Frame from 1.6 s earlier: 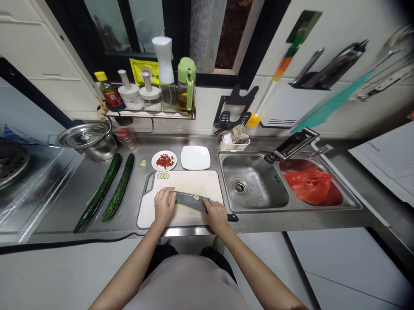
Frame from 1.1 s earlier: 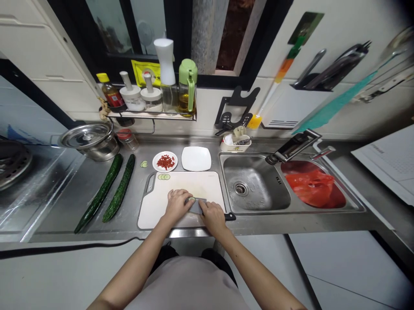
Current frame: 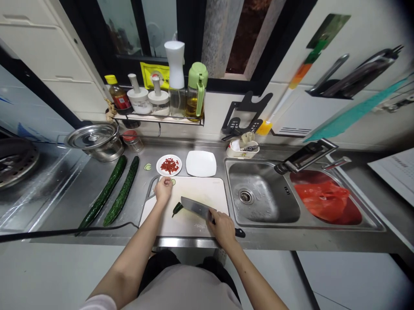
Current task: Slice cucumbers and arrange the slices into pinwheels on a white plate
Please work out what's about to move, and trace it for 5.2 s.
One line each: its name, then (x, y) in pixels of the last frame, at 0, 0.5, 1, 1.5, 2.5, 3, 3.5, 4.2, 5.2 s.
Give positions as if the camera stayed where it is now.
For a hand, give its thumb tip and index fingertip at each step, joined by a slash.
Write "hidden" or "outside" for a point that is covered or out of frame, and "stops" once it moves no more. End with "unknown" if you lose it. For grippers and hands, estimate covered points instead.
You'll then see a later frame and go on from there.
kitchen knife with black handle: (202, 210) (202, 209) (202, 207) (201, 205) (191, 204) (191, 206) (188, 208) (190, 212) (189, 212)
left hand: (170, 182)/(171, 180) (171, 184)/(173, 184) (172, 185)/(174, 183) (171, 186)/(174, 183) (177, 206)/(177, 203) (180, 208)/(180, 205) (180, 210)/(182, 207) stops
right hand: (211, 218)/(210, 211) (211, 217)/(210, 209) (210, 214)/(209, 210) (208, 211)/(207, 208) (197, 211)/(197, 213) (197, 213)/(197, 215) (194, 215)/(195, 216) (199, 222)/(198, 222) (196, 219)/(194, 219)

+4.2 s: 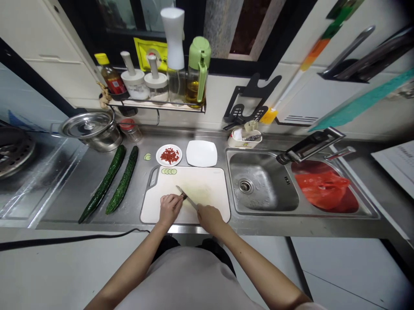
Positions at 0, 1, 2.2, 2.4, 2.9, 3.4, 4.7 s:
kitchen knife with black handle: (191, 201) (190, 201) (179, 190) (178, 191) (189, 201) (183, 193) (197, 208)
right hand: (200, 211)/(199, 211) (197, 208)/(195, 208) (187, 198)/(186, 199) (186, 198)/(185, 198) (197, 207)/(196, 208) (191, 201)/(190, 201) (205, 215)/(204, 216)

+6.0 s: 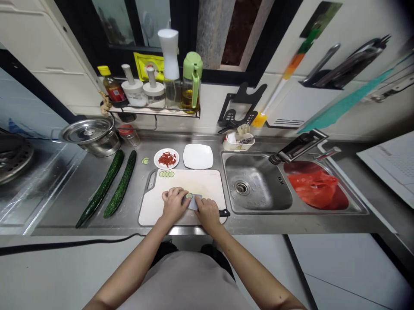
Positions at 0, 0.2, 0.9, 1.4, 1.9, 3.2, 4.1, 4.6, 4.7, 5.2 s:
kitchen knife with black handle: (193, 204) (194, 204) (204, 199) (205, 199) (204, 199) (189, 198) (187, 201) (193, 209) (193, 209) (190, 206)
thin round cucumber slice: (190, 195) (190, 196) (173, 177) stops
left hand: (189, 197)/(189, 193) (189, 197)/(189, 194) (172, 177)/(171, 176) (174, 173)/(173, 173) (174, 173)/(174, 173) (177, 200)/(179, 197) stops
right hand: (195, 207)/(196, 197) (196, 207)/(196, 197) (212, 208)/(212, 199) (212, 207)/(213, 198) (212, 207)/(213, 199) (196, 204)/(197, 206) (193, 208)/(194, 210) (201, 218)/(201, 219) (202, 218)/(201, 219) (197, 213)/(197, 214)

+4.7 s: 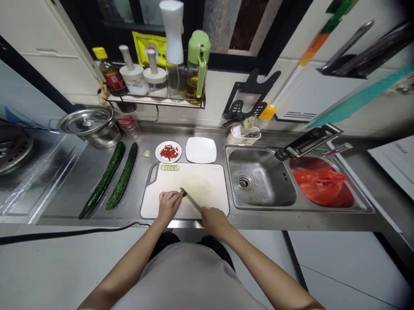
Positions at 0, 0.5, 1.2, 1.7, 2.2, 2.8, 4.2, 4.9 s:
kitchen knife with black handle: (195, 204) (192, 200) (184, 192) (180, 189) (184, 193) (185, 194) (192, 201) (198, 195)
right hand: (204, 213)/(203, 214) (199, 208)/(199, 209) (190, 198)/(190, 199) (186, 195)/(185, 195) (191, 200)/(191, 200) (191, 200)/(191, 201) (199, 208)/(199, 208) (205, 203)/(204, 202)

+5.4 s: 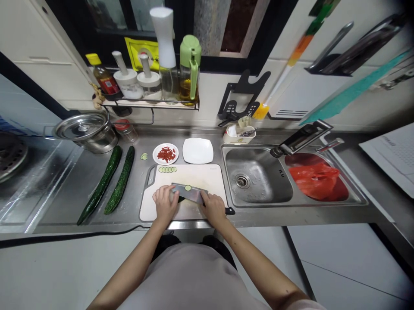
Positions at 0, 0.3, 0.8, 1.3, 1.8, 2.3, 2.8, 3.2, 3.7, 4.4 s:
kitchen knife with black handle: (193, 195) (194, 195) (199, 191) (201, 190) (203, 190) (203, 191) (202, 191) (202, 191) (200, 192) (191, 195)
thin round cucumber slice: (188, 188) (185, 187) (176, 177) (177, 169) stops
left hand: (177, 192)/(175, 187) (187, 186)/(187, 183) (174, 176)/(175, 176) (175, 168)/(175, 169) (176, 169)/(175, 168) (176, 169)/(175, 168) (168, 182)/(168, 181) (178, 194)/(177, 192) (183, 199)/(182, 195) (179, 195)/(180, 193)
right hand: (201, 203)/(202, 191) (200, 202)/(200, 190) (206, 200)/(208, 189) (208, 200)/(210, 190) (210, 199)/(211, 192) (210, 199)/(211, 192) (210, 199)/(209, 192) (209, 200)/(209, 193) (208, 200)/(207, 196) (196, 201)/(197, 203)

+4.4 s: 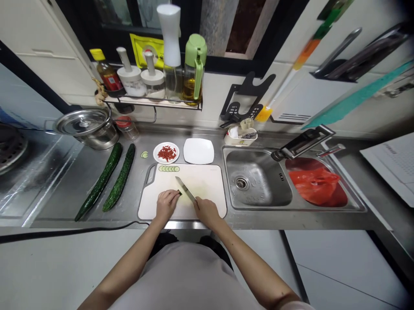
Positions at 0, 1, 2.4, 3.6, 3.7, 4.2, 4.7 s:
kitchen knife with black handle: (190, 195) (185, 198) (185, 197) (179, 189) (179, 189) (180, 191) (188, 198)
right hand: (195, 202)/(196, 204) (194, 208)/(192, 207) (193, 206)/(192, 206) (185, 196)/(185, 197) (185, 196)/(184, 196) (186, 197)/(186, 197) (195, 207)/(195, 207)

